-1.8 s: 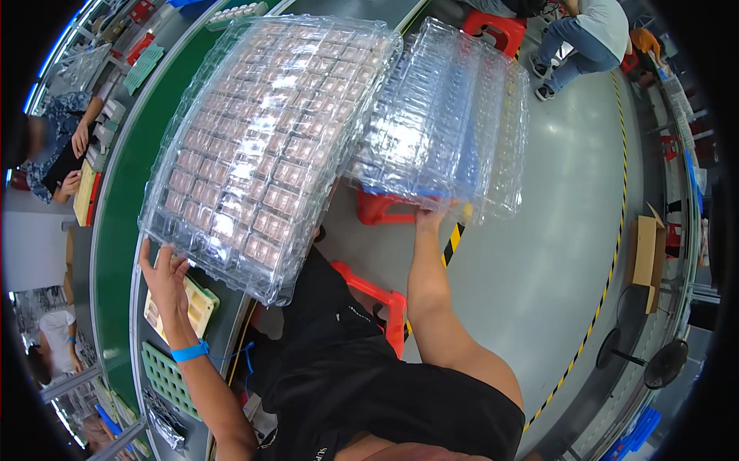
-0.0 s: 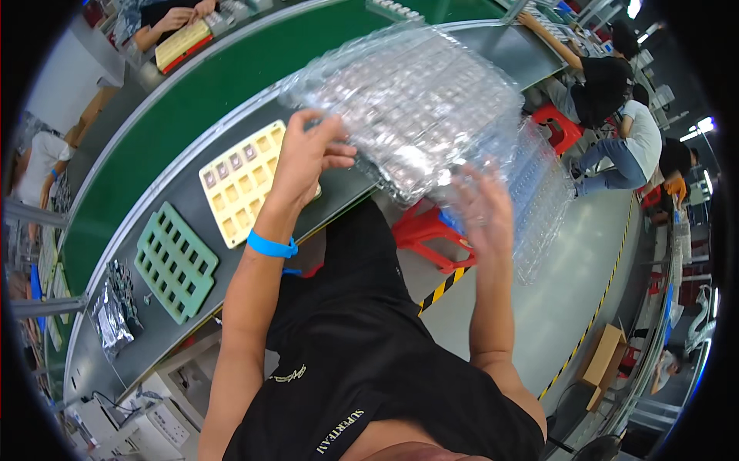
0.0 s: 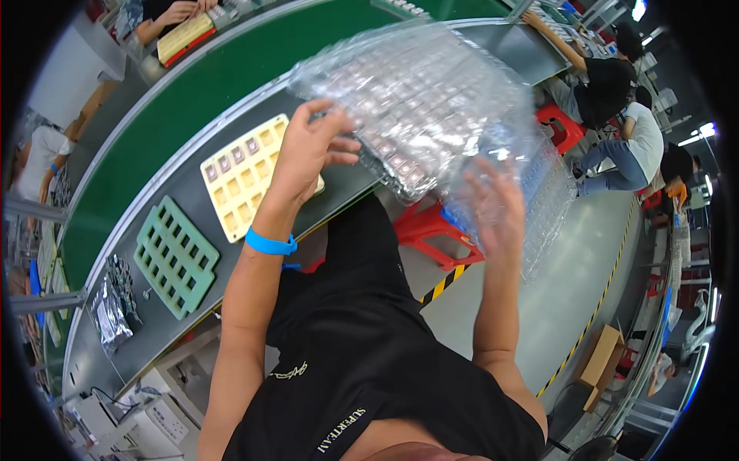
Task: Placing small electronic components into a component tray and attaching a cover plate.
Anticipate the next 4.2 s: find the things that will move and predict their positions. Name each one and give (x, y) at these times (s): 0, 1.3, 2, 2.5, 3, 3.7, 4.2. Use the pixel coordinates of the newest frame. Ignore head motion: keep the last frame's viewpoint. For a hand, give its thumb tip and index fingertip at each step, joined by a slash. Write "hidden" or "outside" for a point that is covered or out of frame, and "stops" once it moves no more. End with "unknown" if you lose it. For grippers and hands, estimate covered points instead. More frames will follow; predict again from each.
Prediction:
clear plastic tray lid: (418, 101) (516, 193) stops
clear tray of pink components: (410, 113) (410, 113) (424, 101) (405, 91) (402, 91) (399, 94) (397, 98)
right hand: (505, 177)/(501, 154) (533, 260)/(546, 259) (404, 199)/(409, 168) (431, 140)/(443, 137) (418, 139)/(434, 136) (411, 143)/(424, 137) (380, 199)/(380, 163)

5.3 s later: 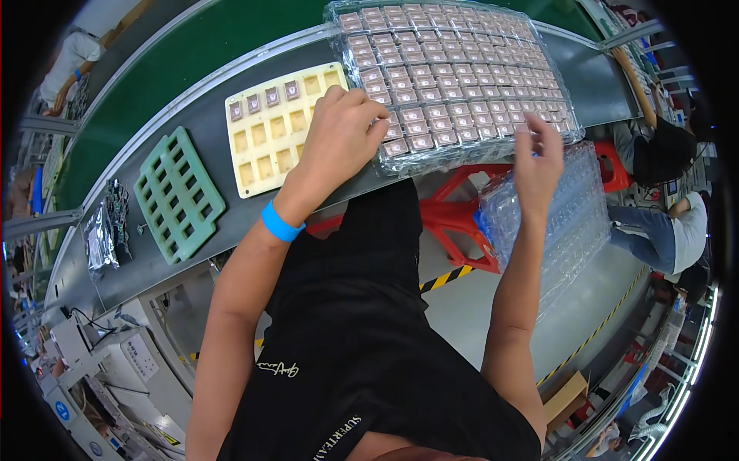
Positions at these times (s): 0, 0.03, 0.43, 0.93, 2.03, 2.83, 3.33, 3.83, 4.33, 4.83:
left hand: (384, 126)/(383, 120) (384, 121)/(382, 117) (396, 115)/(390, 113) (319, 73)/(309, 78) (339, 84)/(332, 70) (320, 112)/(317, 91) (325, 118)/(321, 107) (325, 121)/(320, 122) (319, 122)/(320, 123) (313, 84)/(306, 73)
right hand: (521, 132)/(530, 121) (506, 128)/(510, 114) (441, 119)/(439, 103) (419, 118)/(415, 114) (424, 121)/(427, 120) (363, 96)/(348, 88) (353, 115)/(348, 95) (345, 85)/(344, 70) (387, 155)/(393, 135) (346, 116)/(340, 94)

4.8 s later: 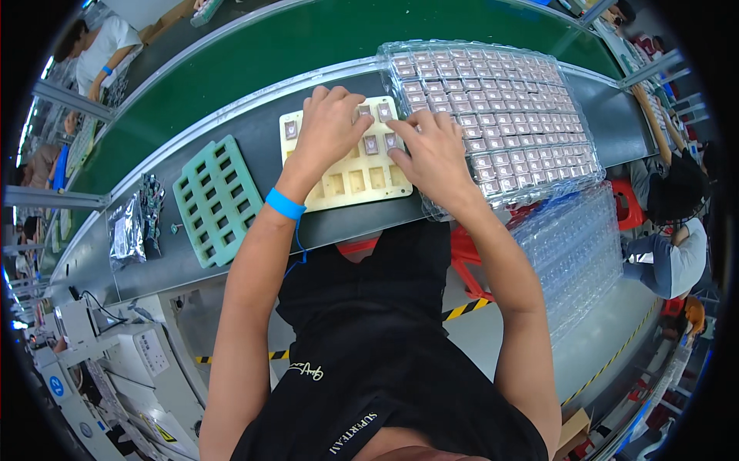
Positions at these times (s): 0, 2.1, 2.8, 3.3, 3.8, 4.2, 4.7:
small pink component: hidden hidden (485, 163) (448, 152) hidden hidden hidden
left hand: (368, 114)/(360, 102) (170, 431)/(155, 421) (429, 138)/(425, 135) (386, 125)/(379, 126) (307, 149)/(300, 156) (312, 148)/(305, 155) (304, 149)/(297, 158)
right hand: (396, 149)/(393, 128) (515, 173)/(515, 163) (494, 164)/(495, 161) (462, 159)/(460, 153) (344, 154)/(341, 153) (352, 151)/(344, 150) (364, 146)/(351, 140)

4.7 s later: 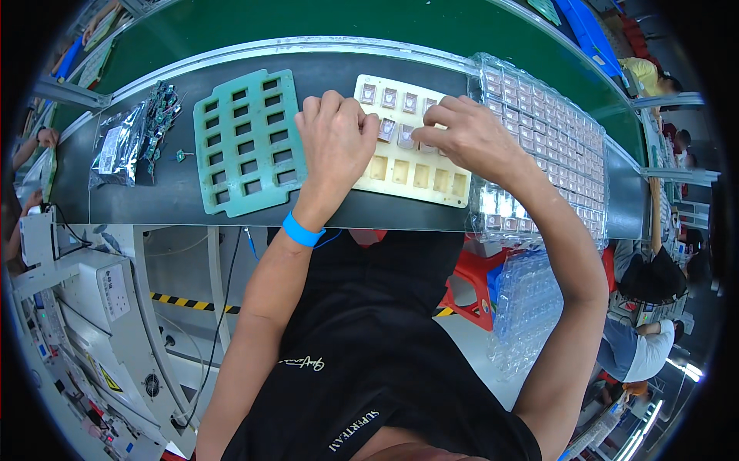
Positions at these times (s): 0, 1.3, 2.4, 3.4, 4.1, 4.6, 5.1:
small pink component: hidden hidden hidden (504, 180) (405, 168) (399, 172) (419, 174)
small pink component: hidden hidden hidden (447, 154) hidden hidden (401, 173)
left hand: (368, 119)/(357, 126) (354, 134)/(356, 111) (495, 216)/(498, 208) (421, 147)/(422, 141) (380, 157)/(381, 154) (379, 158)/(380, 154) (395, 181)/(399, 161)
right hand: (433, 143)/(423, 131) (470, 152)/(476, 129) (545, 223)/(545, 217) (510, 188)/(507, 183) (425, 174)/(422, 170) (421, 177)/(419, 174) (427, 185)/(422, 161)

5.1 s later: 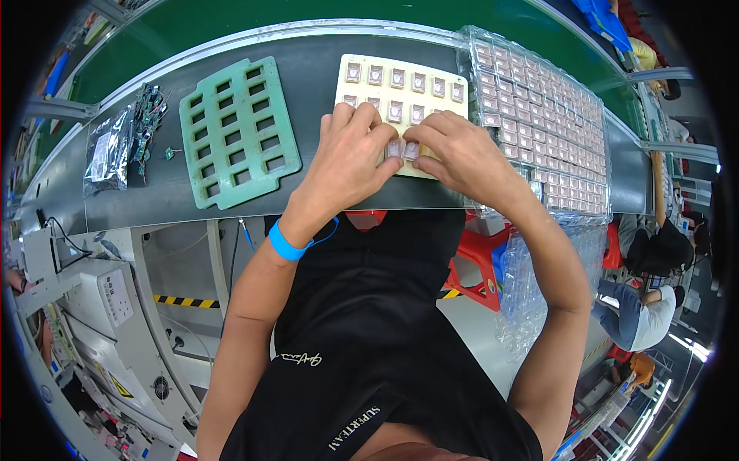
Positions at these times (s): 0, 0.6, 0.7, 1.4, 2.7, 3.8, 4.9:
left hand: (388, 160)/(391, 139) (368, 157)/(375, 132) (369, 156)/(377, 132) (481, 189)/(481, 181) (350, 149)/(347, 127) (336, 157)/(345, 125) (331, 152)/(333, 119)
right hand: (422, 162)/(415, 138) (437, 165)/(427, 138) (441, 166)/(431, 139) (521, 193)/(522, 188) (444, 169)/(441, 140) (491, 161)/(495, 148) (551, 181)/(551, 179)

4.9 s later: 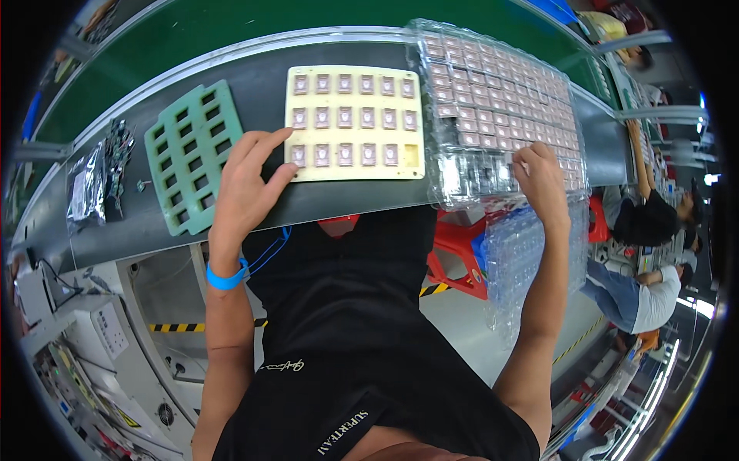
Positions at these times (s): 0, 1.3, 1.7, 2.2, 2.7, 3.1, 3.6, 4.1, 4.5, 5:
green cover plate: (194, 156) (194, 156) (194, 156) (193, 159) (186, 162) (193, 167) (187, 177) (193, 174) (168, 181) (136, 137)
small pink component: (522, 165) (409, 155) (399, 158) stops
left hand: (288, 167)/(286, 135) (298, 172)/(285, 137) (315, 189)/(295, 147) (247, 213)/(235, 185) (214, 217)/(205, 192) (221, 202)/(215, 184) (238, 222)/(237, 208) (246, 216)/(239, 217) (190, 199)/(182, 209) (54, 214)/(64, 205)
right hand: (518, 163)/(518, 160) (424, 161)/(421, 139) (437, 151)/(427, 123) (433, 154)/(430, 122) (401, 179)/(400, 151) (398, 191)/(394, 167) (386, 191)/(378, 174) (385, 190)/(377, 174) (381, 191)/(373, 175) (378, 204)/(371, 185)

